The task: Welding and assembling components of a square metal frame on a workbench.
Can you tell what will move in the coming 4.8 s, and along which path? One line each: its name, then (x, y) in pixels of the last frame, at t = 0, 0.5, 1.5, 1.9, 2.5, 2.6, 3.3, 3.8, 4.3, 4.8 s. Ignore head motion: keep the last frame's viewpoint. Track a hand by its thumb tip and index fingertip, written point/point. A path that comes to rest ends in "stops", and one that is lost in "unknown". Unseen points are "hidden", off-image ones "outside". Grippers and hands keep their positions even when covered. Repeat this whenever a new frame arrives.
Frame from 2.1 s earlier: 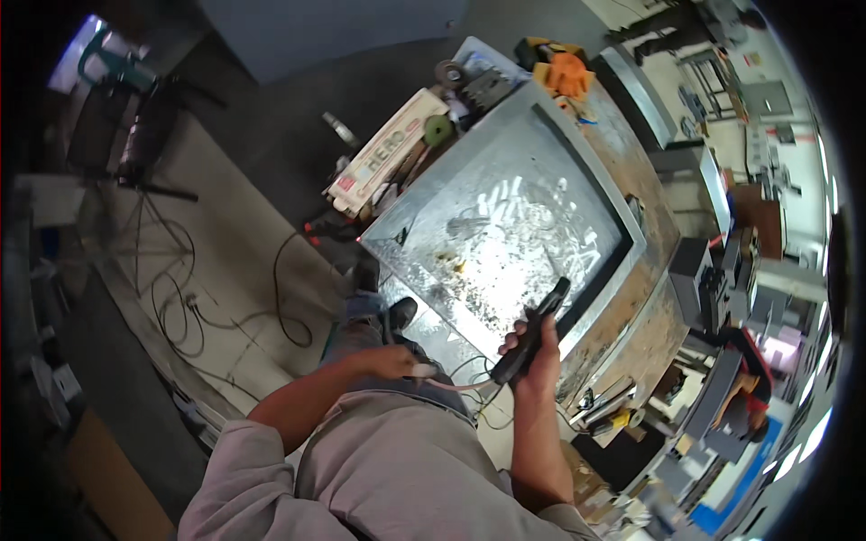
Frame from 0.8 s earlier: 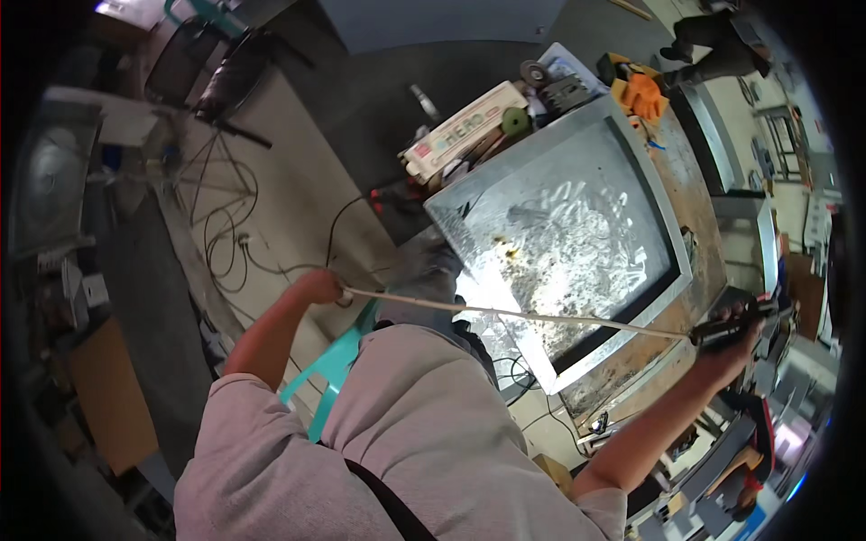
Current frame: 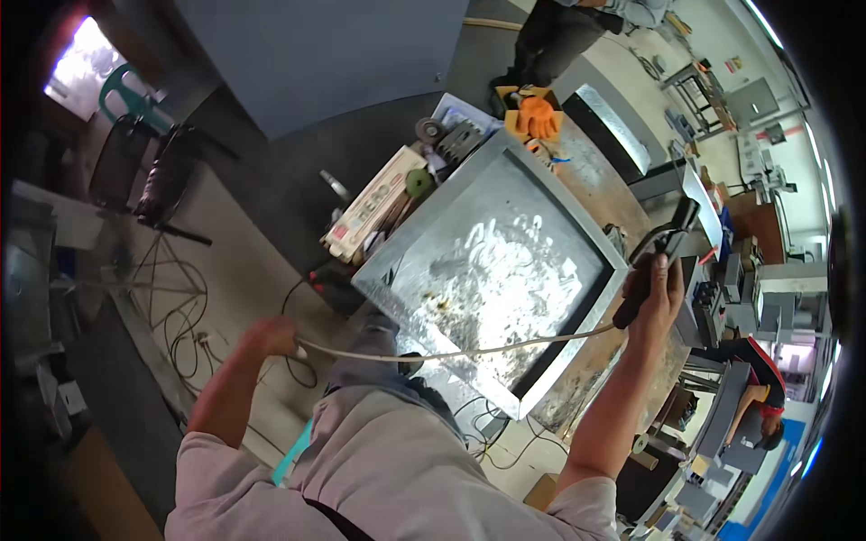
black welding electrode holder with cable: (658, 261) (562, 166) (517, 165) stops
left hand: (297, 352)/(289, 338) (488, 177)/(475, 168) (506, 165)/(497, 171) (503, 161)/(495, 166) (501, 166)/(495, 168) (499, 168)/(496, 169) (501, 159)/(494, 166) (503, 160)/(490, 169) stops
right hand: (662, 254)/(651, 251) (555, 160)/(557, 167) (512, 164)/(514, 172) (511, 164)/(513, 171) (510, 164)/(513, 170) (510, 170)/(512, 180) (509, 165)/(512, 170) (509, 163)/(512, 172) (509, 168)/(510, 176) (511, 165)/(515, 169)

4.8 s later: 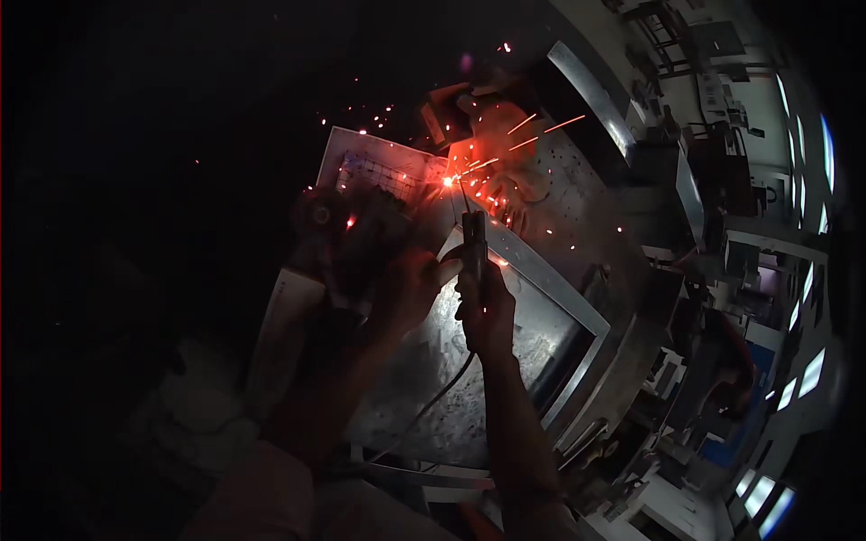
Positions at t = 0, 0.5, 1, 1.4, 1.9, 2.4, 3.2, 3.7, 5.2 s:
black welding electrode holder with cable: (475, 262) (492, 276) (653, 483) (657, 448) (588, 401) (569, 398) (569, 397) (569, 399) (580, 375)
small orange and silver tape measure: hidden hidden (462, 441) hidden hidden hidden (591, 306) stops
left hand: (455, 265)/(434, 280) (449, 276)/(432, 276) (458, 453)/(470, 445) (443, 535)/(424, 527) (503, 429)/(507, 412) (586, 345)/(600, 316) (584, 325)/(579, 302) (590, 337)/(578, 306) (586, 339)/(572, 301)
right hand: (466, 275)/(471, 264) (489, 290)/(485, 284) (677, 465)/(670, 443) (675, 440)/(671, 424) (596, 399)/(589, 389) (573, 399)/(564, 393) (574, 399)/(565, 392) (572, 400)/(566, 392) (581, 375)/(572, 376)

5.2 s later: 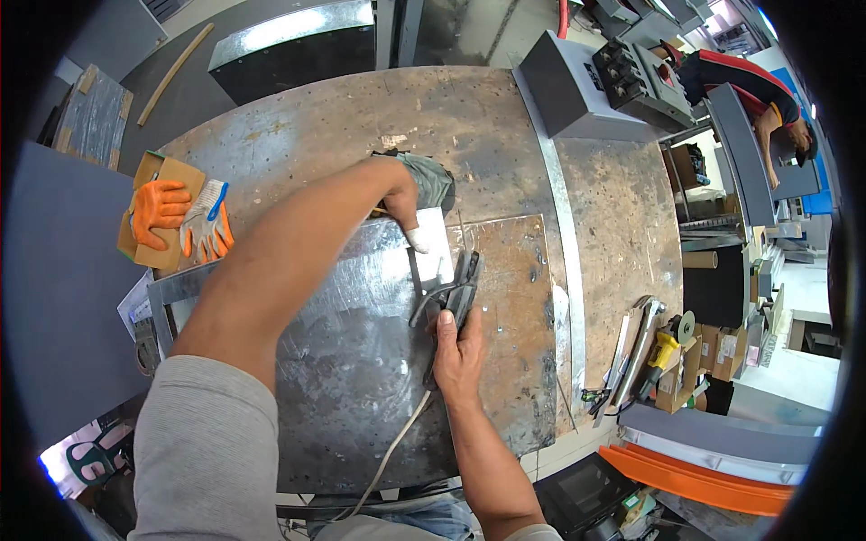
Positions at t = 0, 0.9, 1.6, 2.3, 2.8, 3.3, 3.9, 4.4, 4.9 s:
small orange and silver tape measure: (379, 211) (332, 343) stops
left hand: (422, 256)/(394, 220) (429, 236)/(398, 199) (434, 245)/(400, 219) (436, 212)/(406, 212) (438, 212)/(407, 212) (437, 241)/(392, 221) (429, 247)/(394, 221) stops

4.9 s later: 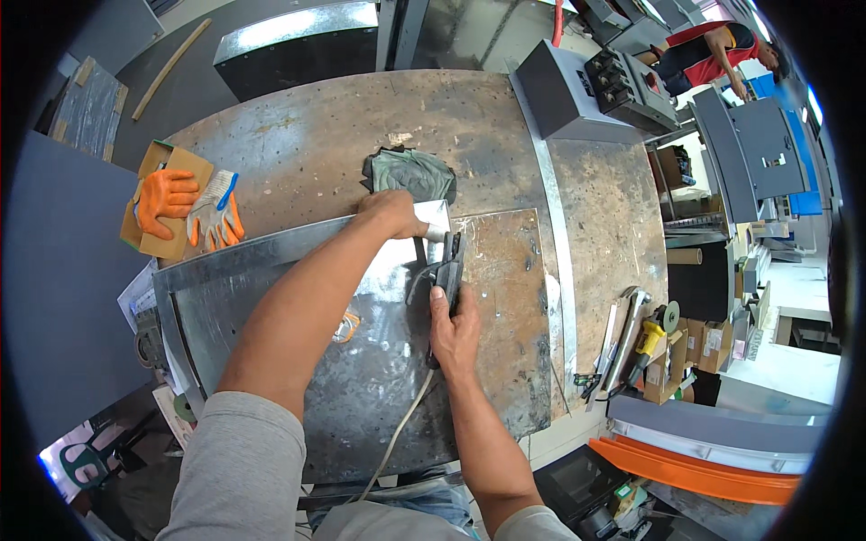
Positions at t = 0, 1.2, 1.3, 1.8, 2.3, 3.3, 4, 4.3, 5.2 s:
black welding electrode holder with cable: (447, 287) (456, 286) (456, 286) (450, 284) (463, 298) (465, 299) (456, 301) (473, 318) (477, 498)
crumpled gray-green rag: (409, 174) (409, 174) (409, 174) (409, 174) (409, 174) (419, 174) (460, 97) stops
left hand: (436, 237)/(396, 214) (444, 241)/(399, 209) (444, 242)/(397, 215) (435, 237)/(396, 214) (440, 238)/(395, 214) (408, 186)/(395, 185) (397, 151)/(391, 127) (390, 385)/(383, 357) (346, 536)/(340, 531)
right hand: (439, 290)/(443, 297) (447, 287)/(451, 276) (448, 286)/(451, 276) (442, 286)/(443, 293) (457, 295)/(454, 300) (460, 299)/(455, 298) (453, 301)/(450, 303) (476, 313)/(465, 315) (475, 516)/(481, 483)

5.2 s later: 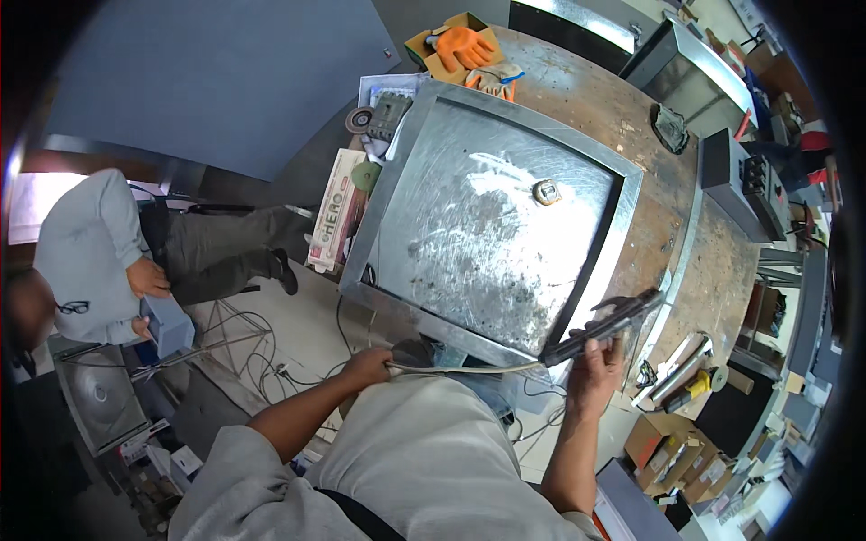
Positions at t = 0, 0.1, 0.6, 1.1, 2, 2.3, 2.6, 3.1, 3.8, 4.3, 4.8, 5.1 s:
black welding electrode holder with cable: (602, 329) (612, 356) (632, 439) (239, 338) (191, 320) (209, 330) (212, 355) (233, 366) (195, 356) (180, 305) stops
left hand: (392, 373)/(388, 366) (386, 375)/(383, 366) (390, 368)/(391, 361) (288, 353)/(285, 352) (301, 358)/(300, 358) (317, 355)/(313, 353) (334, 347)/(330, 344) (342, 333)/(337, 328) (337, 325)/(330, 323) (354, 342)/(350, 336) (358, 350)/(356, 343) (364, 348)/(362, 341)
right hand: (594, 342)/(608, 321) (610, 364)/(626, 347) (629, 438)/(647, 424) (359, 270)/(385, 242) (306, 231)/(325, 212) (329, 252)/(345, 229) (338, 274)/(350, 252) (339, 266)/(350, 241) (299, 258)/(304, 232) (469, 339)/(475, 333) (498, 427)/(501, 425) (498, 417)/(496, 414)

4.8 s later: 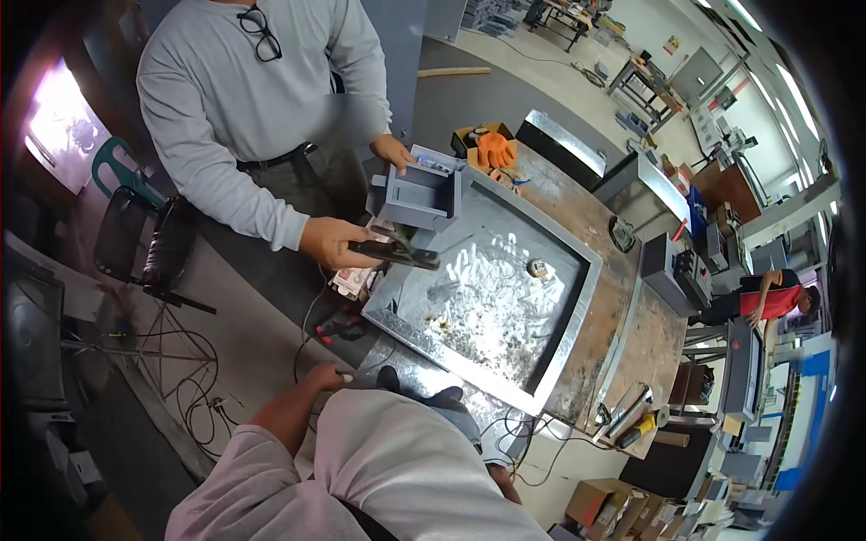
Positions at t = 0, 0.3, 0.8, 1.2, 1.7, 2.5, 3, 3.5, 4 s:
black welding electrode holder with cable: (386, 252) (386, 252) (386, 252) (386, 252) (386, 252) (518, 270) (535, 265) (468, 285) (452, 288)
left hand: (351, 381)/(345, 376) (358, 380)/(352, 375) (341, 383)/(331, 379) (347, 376)/(339, 370) (356, 379)/(347, 373) (437, 333)/(442, 321) (346, 360)/(344, 353) (333, 334)/(326, 331) (337, 306)/(320, 293)
right hand: (482, 462)/(482, 462) (484, 451)/(479, 451) (480, 447)/(475, 449) (479, 450)/(475, 451) (485, 417)/(486, 420) (455, 282)/(450, 275) (506, 330)/(495, 326) (465, 341)/(455, 334) (440, 339)/(434, 331)

